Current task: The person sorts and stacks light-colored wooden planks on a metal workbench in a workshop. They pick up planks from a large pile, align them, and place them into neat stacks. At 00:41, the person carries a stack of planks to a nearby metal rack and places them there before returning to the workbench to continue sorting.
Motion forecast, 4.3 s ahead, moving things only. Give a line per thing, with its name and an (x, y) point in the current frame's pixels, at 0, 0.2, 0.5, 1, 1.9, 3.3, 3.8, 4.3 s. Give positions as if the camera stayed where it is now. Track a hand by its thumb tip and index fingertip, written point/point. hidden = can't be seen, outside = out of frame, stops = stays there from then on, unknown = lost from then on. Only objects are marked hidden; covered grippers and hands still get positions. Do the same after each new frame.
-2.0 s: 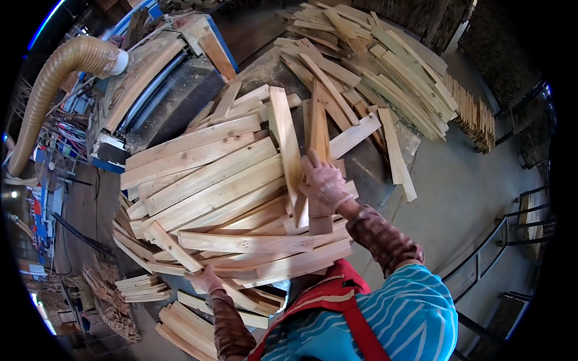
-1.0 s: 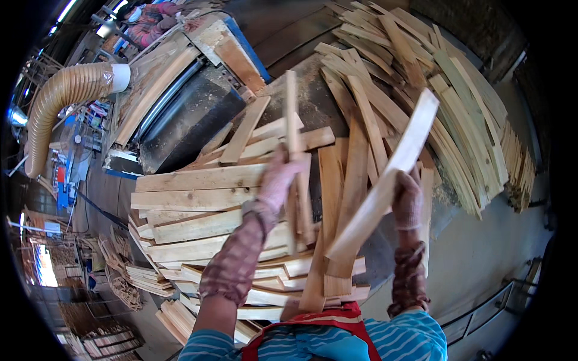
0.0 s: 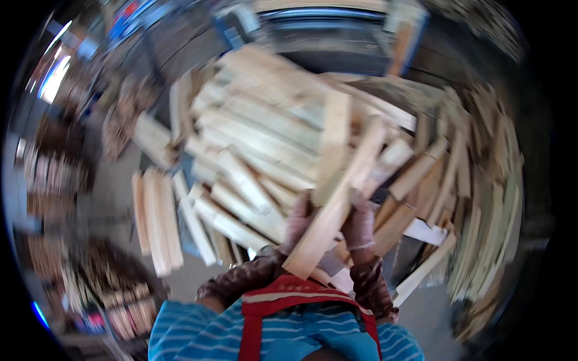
short pale wooden plank: (332, 149) (317, 156) (196, 158) (142, 164) hidden hidden hidden hidden
pale wooden plank: (339, 199) (311, 204) (193, 181) (147, 161) hidden hidden hidden hidden
short pinkish wooden plank: (265, 198) (265, 198) (265, 198) (265, 198) (265, 198) (152, 156) hidden hidden
left hand: (327, 206)/(320, 189) (291, 216)/(307, 208) (226, 223)/(217, 198) (157, 160)/(153, 165) (190, 205)/(183, 196) (156, 155)/(157, 155) (165, 160)/(163, 156) (204, 212)/(205, 204)
right hand: (355, 191)/(349, 185) (333, 203)/(329, 191) (226, 203)/(233, 193) (225, 235)/(233, 231) (265, 246)/(275, 234) (252, 240)/(261, 219) (254, 191)/(268, 169) (308, 176)/(323, 147)

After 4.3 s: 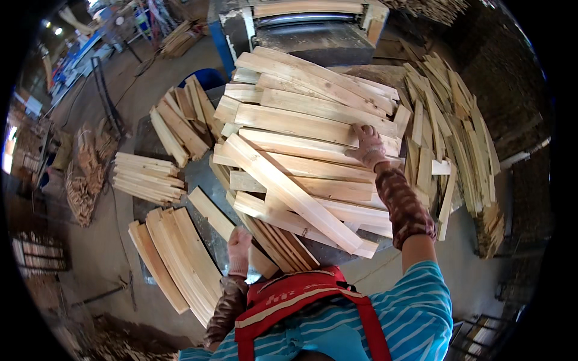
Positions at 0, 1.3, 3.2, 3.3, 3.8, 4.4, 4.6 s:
narrow pale wooden plank: (230, 231) (240, 245) hidden hidden hidden hidden hidden
knotty wooden plank: (294, 225) (294, 225) (228, 238) (234, 251) (225, 243) hidden hidden
bundle of wooden planks: (271, 235) (271, 235) (271, 235) (271, 235) (238, 232) (240, 228) (239, 226)
left hand: (247, 233)/(241, 226) (247, 238)/(228, 236) (228, 239)/(237, 232) (221, 239)/(229, 237) (232, 236)/(232, 233) (242, 239)/(236, 233) (247, 244)/(240, 243)
right hand: (350, 152)/(355, 124) (349, 144)/(349, 118) (277, 271)/(273, 254) (269, 272)/(268, 256) (270, 261)/(271, 249) (276, 261)/(275, 249) (276, 255)/(274, 244)

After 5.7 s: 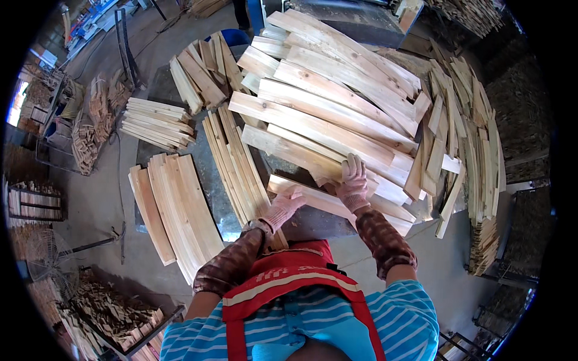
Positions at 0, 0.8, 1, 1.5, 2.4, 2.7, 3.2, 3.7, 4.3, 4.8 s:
long pale wooden plank: (330, 159) (217, 194) (227, 196) (228, 192) (229, 186) (225, 191) (224, 188) (222, 190) (184, 179) (143, 160)
wide pale wooden plank: (312, 161) (328, 159) (320, 160) (236, 169) hidden hidden hidden hidden hidden hidden
tan wooden plank: hidden hidden hidden (327, 184) (287, 176) (264, 180) (266, 181) (263, 179) hidden hidden
left hand: (303, 199)/(301, 186) (214, 190)/(211, 196) (230, 200)/(229, 199) (234, 189)/(234, 176) (240, 199)/(236, 194) (237, 204)/(231, 199) (233, 202)/(222, 197) (232, 206)/(225, 201) (204, 210)/(195, 199) (146, 163)/(146, 158)
right hand: (331, 180)/(344, 162) (360, 155)/(369, 143) (355, 162)/(361, 155) (273, 207)/(273, 201) (277, 154)/(279, 144) (271, 190)/(274, 183) (272, 201)/(280, 185) (275, 209)/(279, 192) (213, 243)/(213, 200) (209, 193)/(208, 184)

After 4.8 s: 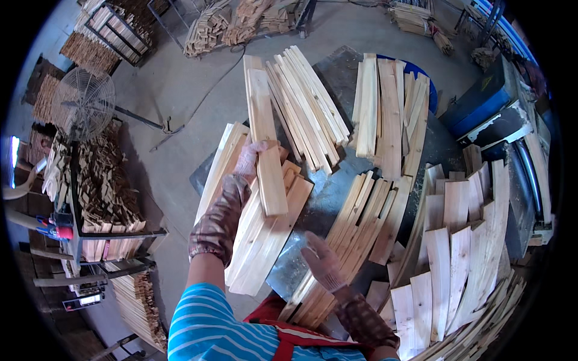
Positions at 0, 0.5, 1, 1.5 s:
left hand: (266, 146)/(269, 135) (329, 129)/(326, 119) (364, 160)/(366, 145) (393, 192)/(402, 173)
right hand: (303, 251)/(308, 234) (323, 262)/(323, 252) (322, 255)/(321, 247) (355, 286)/(357, 276)

